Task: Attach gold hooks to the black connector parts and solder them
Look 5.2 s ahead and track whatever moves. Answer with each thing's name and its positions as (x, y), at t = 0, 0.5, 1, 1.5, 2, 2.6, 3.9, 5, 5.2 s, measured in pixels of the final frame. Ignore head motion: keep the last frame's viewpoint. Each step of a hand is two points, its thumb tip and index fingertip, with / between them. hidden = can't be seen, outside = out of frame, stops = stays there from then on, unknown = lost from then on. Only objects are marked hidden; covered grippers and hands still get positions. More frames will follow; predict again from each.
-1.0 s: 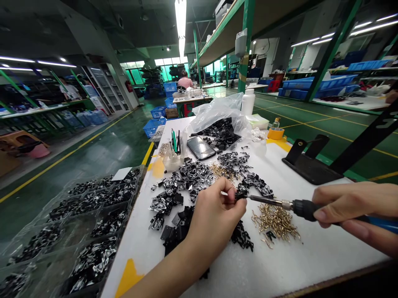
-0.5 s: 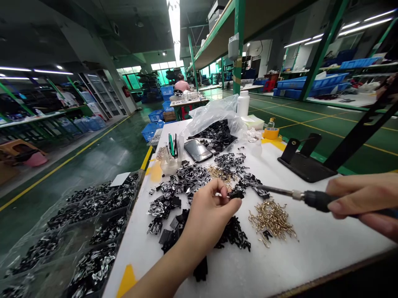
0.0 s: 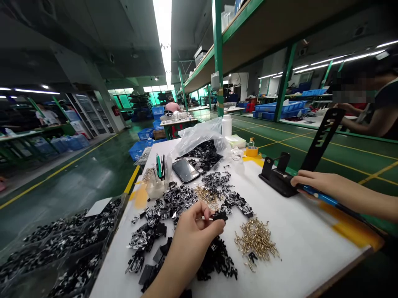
blue and black soldering iron: (306, 189) (303, 185) (294, 184) (281, 183) stops
black connector part: (219, 217) (220, 218) (215, 215) (219, 209) (219, 212) (211, 209) (209, 204) (213, 206) (216, 208)
left hand: (223, 220)/(207, 222) (224, 222)/(208, 225) (220, 221)/(214, 223) (216, 220)/(220, 205) (220, 217)/(220, 203) (216, 209)/(215, 204) (213, 204)/(211, 198) (215, 206)/(213, 199) (219, 208)/(215, 202)
right hand: (309, 180)/(298, 189) (303, 189)/(298, 190) (245, 171)/(248, 171) (221, 196)/(221, 202) (225, 212)/(220, 207) (228, 235)/(224, 239) (223, 225)/(224, 238) (223, 211)/(218, 208) (223, 209)/(221, 204)

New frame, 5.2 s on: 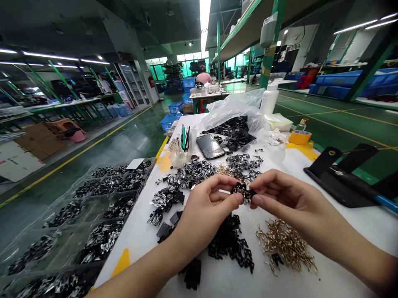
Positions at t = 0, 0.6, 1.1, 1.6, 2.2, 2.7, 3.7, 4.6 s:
blue and black soldering iron: (363, 188) (363, 188) (363, 188) (363, 188) (363, 188) (363, 188) (363, 188) (384, 197)
black connector part: (241, 193) (242, 199) (243, 199) (244, 206) (248, 205) (247, 209) (243, 201) (245, 210)
left hand: (246, 195)/(240, 186) (246, 206)/(246, 198) (250, 204)/(249, 198) (249, 209)/(252, 207) (252, 198)/(252, 196) (254, 202)/(255, 201) (252, 211)/(251, 193) (252, 217)/(250, 201)
right hand: (253, 198)/(250, 190) (252, 197)/(255, 201) (250, 197)/(252, 201) (253, 207)/(260, 213) (254, 204)/(257, 211) (258, 206)/(250, 204) (248, 195)/(251, 202) outside/(364, 182)

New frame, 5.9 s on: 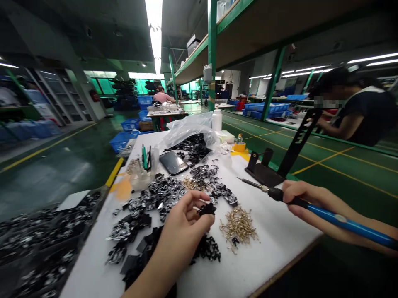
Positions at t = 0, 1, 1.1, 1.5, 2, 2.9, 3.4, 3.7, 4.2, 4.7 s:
blue and black soldering iron: (294, 199) (282, 227) (282, 228) (282, 226) (286, 227) (284, 226) (306, 182) (278, 179) (280, 177) hidden
black connector part: (207, 209) (213, 218) (213, 217) (213, 218) (211, 214) (212, 216) (210, 212) (209, 213) (208, 212) (197, 201)
left hand: (215, 215)/(210, 202) (217, 226)/(215, 211) (217, 225)/(215, 211) (219, 225)/(214, 214) (218, 221)/(209, 210) (218, 224)/(211, 212) (214, 218)/(209, 208) (213, 220)/(209, 210) (212, 217)/(209, 207) (199, 208)/(199, 200)
right hand: (288, 205)/(286, 204) (289, 235)/(282, 234) (288, 235)/(281, 234) (289, 233)/(282, 234) (294, 239)/(286, 239) (292, 231)/(285, 235) (290, 181)/(287, 180) (278, 179)/(266, 178) (279, 182)/(276, 182) (235, 159)/(238, 162)

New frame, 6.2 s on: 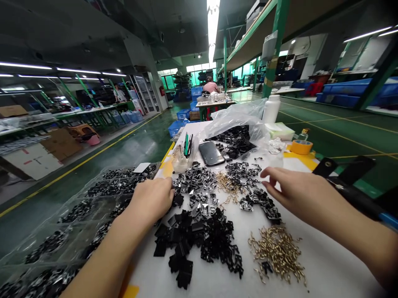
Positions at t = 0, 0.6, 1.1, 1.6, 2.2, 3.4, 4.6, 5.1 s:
black connector part: hidden hidden (225, 197) (214, 184) (218, 186) (222, 193) (232, 194) (219, 209)
small gold hook: hidden hidden hidden hidden hidden hidden (241, 193) (236, 201)
left hand: (172, 189)/(170, 193) (179, 178)/(177, 181) (231, 196)/(234, 188) (220, 187)/(225, 180) (224, 190)/(229, 183) (229, 195)/(230, 190) (236, 198)/(234, 189) (230, 200)/(234, 197)
right hand: (266, 185)/(266, 183) (251, 206)/(250, 209) (239, 207)/(230, 198) (229, 212)/(224, 212) (233, 207)/(232, 212) (239, 208)/(234, 213) (243, 195)/(245, 197) (238, 200)/(243, 205)

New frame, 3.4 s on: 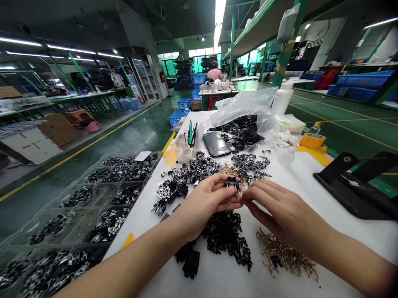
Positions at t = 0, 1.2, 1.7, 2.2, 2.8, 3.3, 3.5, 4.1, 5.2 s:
black connector part: (232, 185) (244, 187) (230, 201) (232, 202) hidden hidden hidden hidden (235, 185)
small gold hook: hidden (255, 185) (248, 193) (247, 198) (247, 202) (247, 206) (247, 207) (252, 210) (247, 209)
left hand: (240, 187)/(240, 182) (249, 191)/(245, 180) (242, 192)/(246, 190) (241, 204)/(248, 201) (238, 210)/(245, 219) (236, 213)/(242, 223) (236, 214)/(241, 216) (248, 193)/(243, 193) (242, 181)/(243, 182)
right hand: (250, 201)/(244, 206) (258, 188)/(259, 190) (251, 193)/(256, 199) (251, 199)/(255, 207) (252, 207)/(256, 215) (251, 209)/(256, 218) (251, 206)/(255, 215) (254, 207)/(260, 216) (257, 209)/(255, 216)

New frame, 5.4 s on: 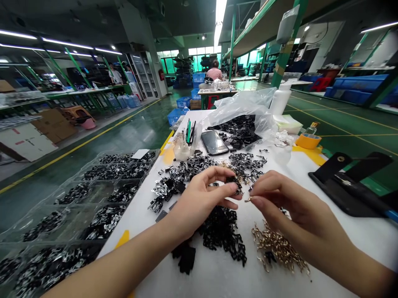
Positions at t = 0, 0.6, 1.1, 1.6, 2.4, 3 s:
black connector part: (234, 185) (239, 192) (240, 190) (244, 188) (244, 194) (250, 193)
small gold hook: (248, 200) (244, 192) (243, 193) (247, 189) (248, 192) (251, 190)
left hand: (242, 184)/(237, 178) (251, 206)/(245, 190) (251, 200)/(250, 183) (248, 191)/(251, 182) (246, 190)/(253, 188) (250, 193)/(251, 182)
right hand: (255, 201)/(254, 206) (254, 199)/(251, 203) (254, 197)/(254, 203) (259, 197)/(254, 200) (255, 194)/(253, 198) (259, 193)/(254, 191)

